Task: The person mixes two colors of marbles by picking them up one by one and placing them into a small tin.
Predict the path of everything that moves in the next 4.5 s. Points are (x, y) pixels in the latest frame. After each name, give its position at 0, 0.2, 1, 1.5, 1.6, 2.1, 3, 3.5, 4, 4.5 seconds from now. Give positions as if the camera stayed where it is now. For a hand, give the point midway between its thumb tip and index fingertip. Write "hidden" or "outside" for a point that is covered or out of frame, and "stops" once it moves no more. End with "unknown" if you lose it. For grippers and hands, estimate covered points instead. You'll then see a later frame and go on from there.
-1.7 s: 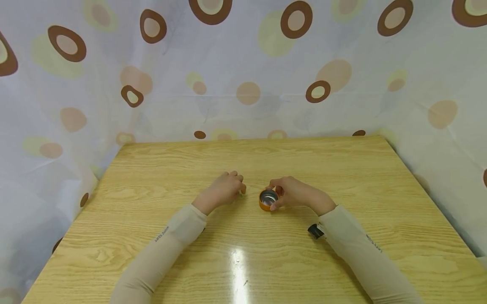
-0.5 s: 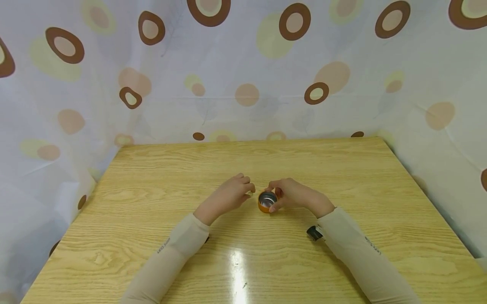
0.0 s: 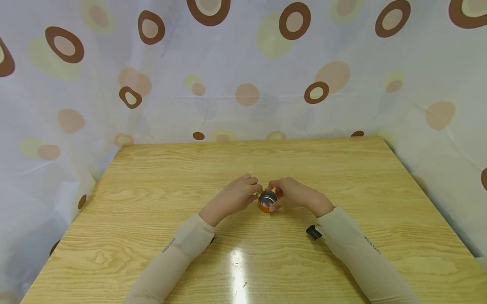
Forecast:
green glass marble: (259, 195) (263, 196) (268, 200) (269, 203) (269, 203) (269, 203) hidden hidden hidden hidden
left hand: (263, 195) (266, 195) (271, 195) (268, 194) (267, 193) (258, 189) (245, 189) (243, 191) stops

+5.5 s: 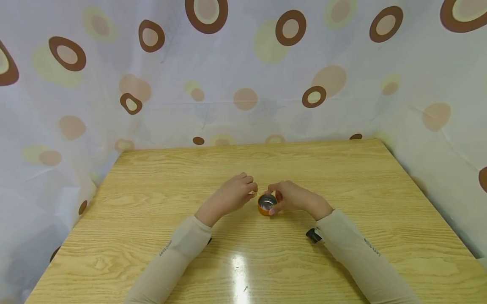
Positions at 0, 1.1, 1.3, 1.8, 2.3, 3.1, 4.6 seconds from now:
green glass marble: (253, 195) (266, 199) (268, 202) (269, 207) hidden hidden hidden
left hand: (259, 194) (272, 196) (270, 196) (260, 192) (250, 188) (237, 196) (232, 204)

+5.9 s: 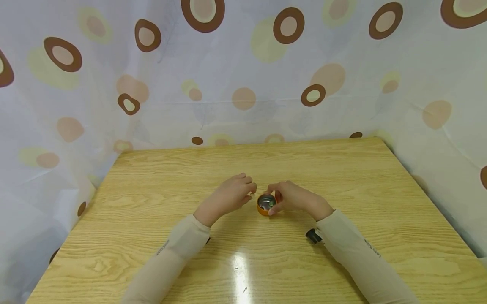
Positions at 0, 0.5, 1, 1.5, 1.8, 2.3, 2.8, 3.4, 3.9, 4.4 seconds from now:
green glass marble: (252, 196) (261, 197) (265, 200) hidden hidden hidden hidden hidden hidden hidden
left hand: (257, 195) (265, 196) (268, 196) (262, 196) (257, 196) (252, 200) (253, 201) (253, 200) (257, 197) (265, 198)

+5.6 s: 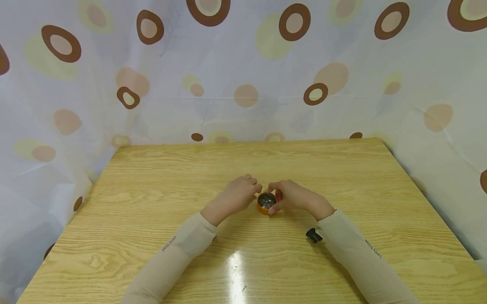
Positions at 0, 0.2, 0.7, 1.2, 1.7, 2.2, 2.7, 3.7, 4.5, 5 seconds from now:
green glass marble: hidden hidden hidden hidden hidden (237, 191) hidden hidden (265, 200) (266, 202)
left hand: (261, 195) (258, 191) (250, 189) (243, 187) (243, 188) (242, 189) (244, 189) (257, 190) (270, 198) (269, 200)

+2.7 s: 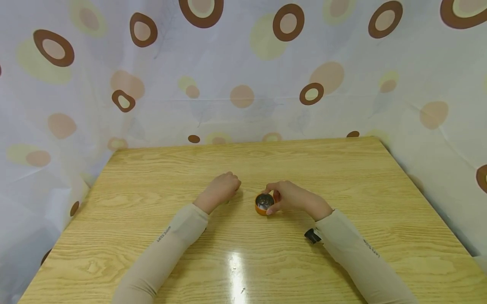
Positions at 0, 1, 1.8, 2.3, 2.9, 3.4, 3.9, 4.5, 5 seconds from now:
left hand: (241, 190) (254, 191) (267, 199) (266, 201) (256, 191) (246, 189) (236, 195) (233, 199) (234, 200)

